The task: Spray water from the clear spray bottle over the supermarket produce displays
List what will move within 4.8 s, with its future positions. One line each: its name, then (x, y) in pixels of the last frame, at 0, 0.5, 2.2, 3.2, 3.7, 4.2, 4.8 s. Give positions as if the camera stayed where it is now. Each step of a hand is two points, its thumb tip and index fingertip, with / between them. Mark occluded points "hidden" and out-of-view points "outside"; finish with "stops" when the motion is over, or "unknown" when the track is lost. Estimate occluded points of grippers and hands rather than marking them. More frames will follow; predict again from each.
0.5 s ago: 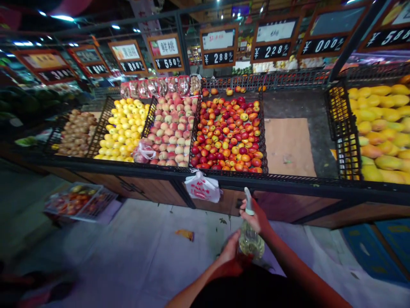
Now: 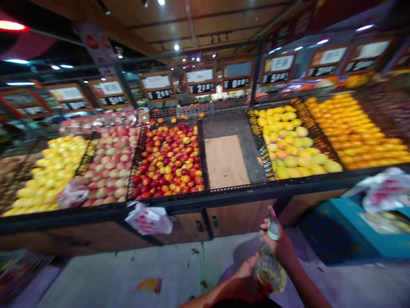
clear spray bottle: (271, 262) (329, 241) (340, 174) (310, 176) (339, 173) (313, 171) (321, 166)
left hand: (256, 250)/(269, 271) (308, 236)/(324, 251) unknown
right hand: (260, 231)/(263, 225) (317, 211)/(317, 206) (332, 169)/(326, 166) (299, 162)/(295, 158) (331, 154)/(329, 153) (300, 159)/(296, 153) unknown

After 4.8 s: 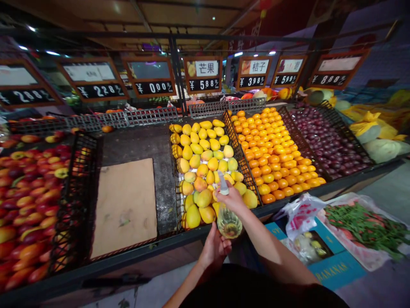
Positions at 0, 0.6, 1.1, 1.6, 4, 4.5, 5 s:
clear spray bottle: (228, 216) (252, 228) (252, 224) (253, 227) (245, 240) (296, 254) (355, 252)
left hand: (216, 220)/(229, 231) (215, 168)/(208, 164) (217, 163)/(207, 161) (200, 179)/(194, 180) unknown

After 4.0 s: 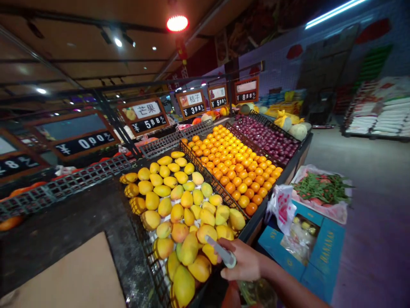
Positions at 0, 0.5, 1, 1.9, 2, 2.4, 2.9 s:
clear spray bottle: (250, 284) (299, 264) (333, 226) (308, 210) (312, 208) (314, 214) (303, 219)
right hand: (225, 279)/(220, 262) (274, 250)/(264, 242) unknown

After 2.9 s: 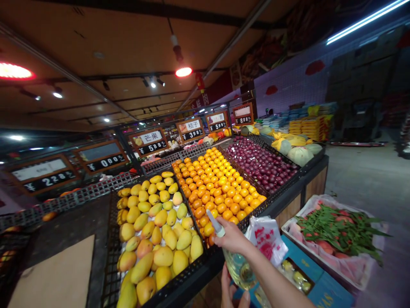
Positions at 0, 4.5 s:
clear spray bottle: (236, 262) (357, 197)
right hand: (214, 241)/(212, 229) (342, 187)/(337, 182)

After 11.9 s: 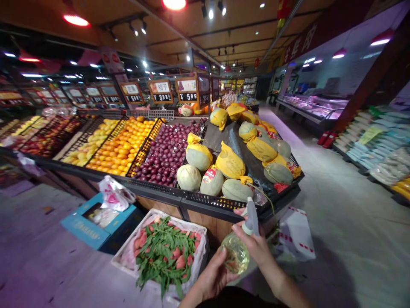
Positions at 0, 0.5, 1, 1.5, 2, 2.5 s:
clear spray bottle: (238, 247) (185, 221) (210, 207) (212, 218) (188, 223) (228, 219)
left hand: (226, 247)/(235, 243) (182, 229)/(185, 222) (203, 211)/(210, 211) (205, 220)/(214, 223) (184, 227)/(192, 224) unknown
right hand: (234, 224)/(235, 221) (167, 205)/(173, 193) (203, 185)/(208, 181) (207, 195)/(211, 192) (176, 205)/(181, 198) (228, 200)/(233, 199)

